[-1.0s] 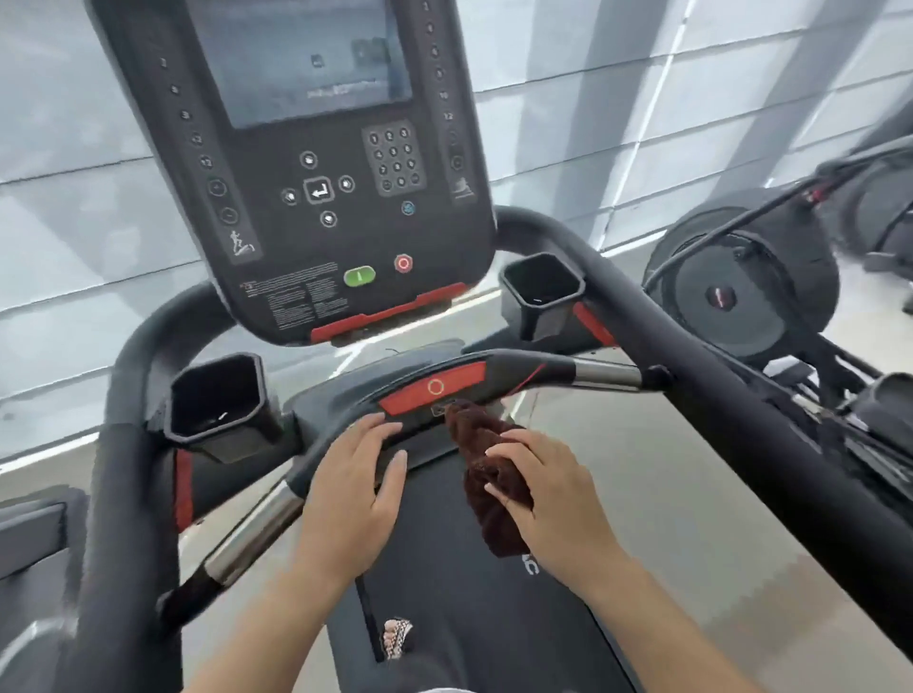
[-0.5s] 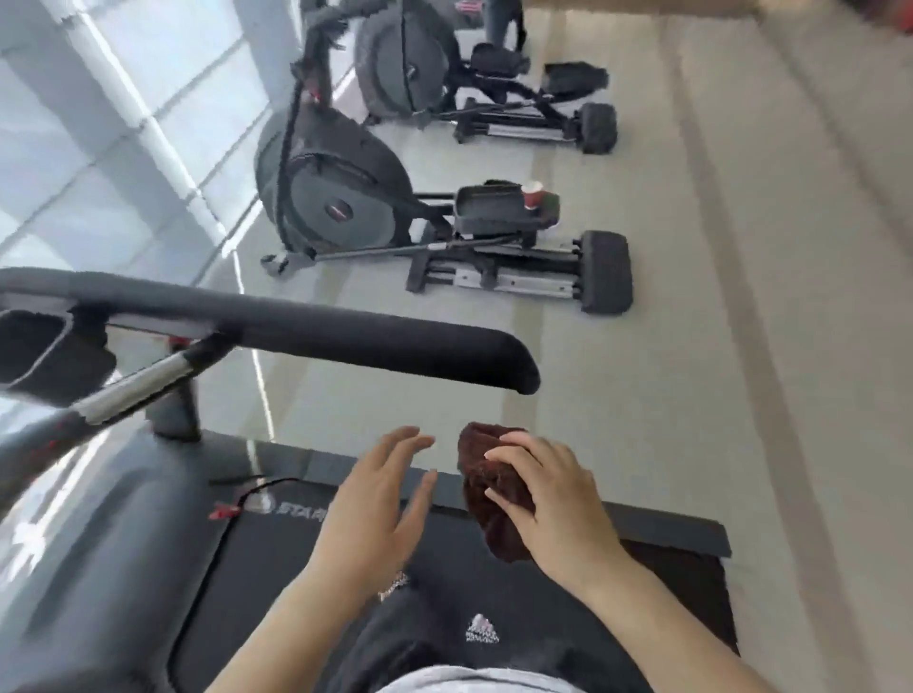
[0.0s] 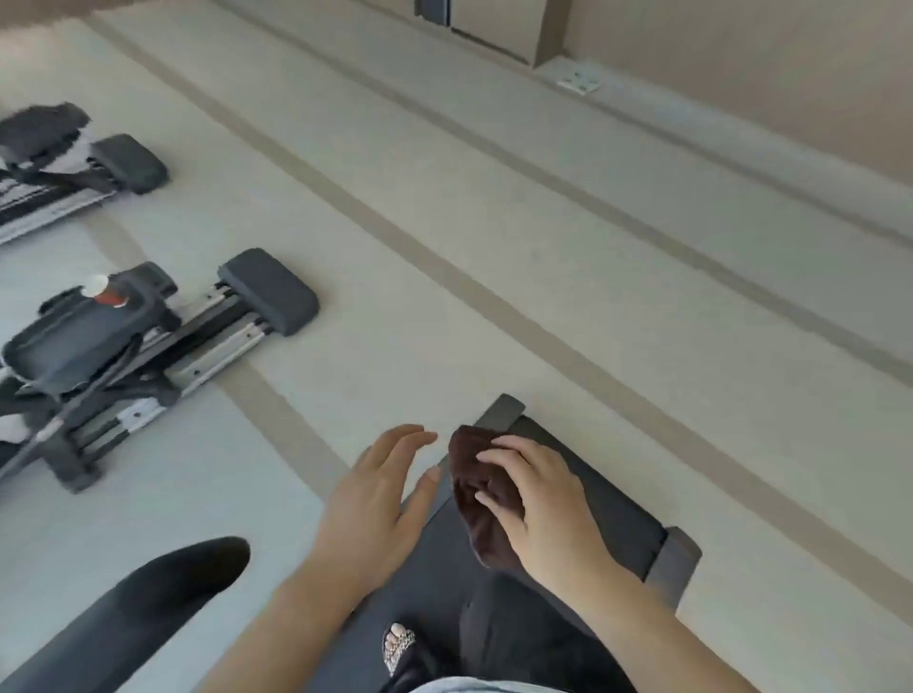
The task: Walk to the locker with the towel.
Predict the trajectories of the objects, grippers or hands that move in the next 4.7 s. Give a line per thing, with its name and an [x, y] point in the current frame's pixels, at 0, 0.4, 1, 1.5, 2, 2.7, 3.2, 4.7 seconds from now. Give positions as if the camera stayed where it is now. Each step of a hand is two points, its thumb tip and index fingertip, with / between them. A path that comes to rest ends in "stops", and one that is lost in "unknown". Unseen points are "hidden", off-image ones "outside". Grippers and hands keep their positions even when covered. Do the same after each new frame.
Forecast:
dark brown towel: [485, 496] [593, 372] [639, 206] [569, 122] [583, 68] [581, 6] outside outside
left hand: [441, 469]/[443, 437] [566, 334]/[568, 321] [627, 171]/[626, 164] [560, 108]/[561, 108] [571, 55]/[571, 55] outside outside outside
right hand: [480, 490]/[478, 458] [592, 364]/[596, 346] [636, 199]/[640, 188] [568, 118]/[570, 110] [582, 64]/[584, 60] [580, 3]/[582, 0] outside outside

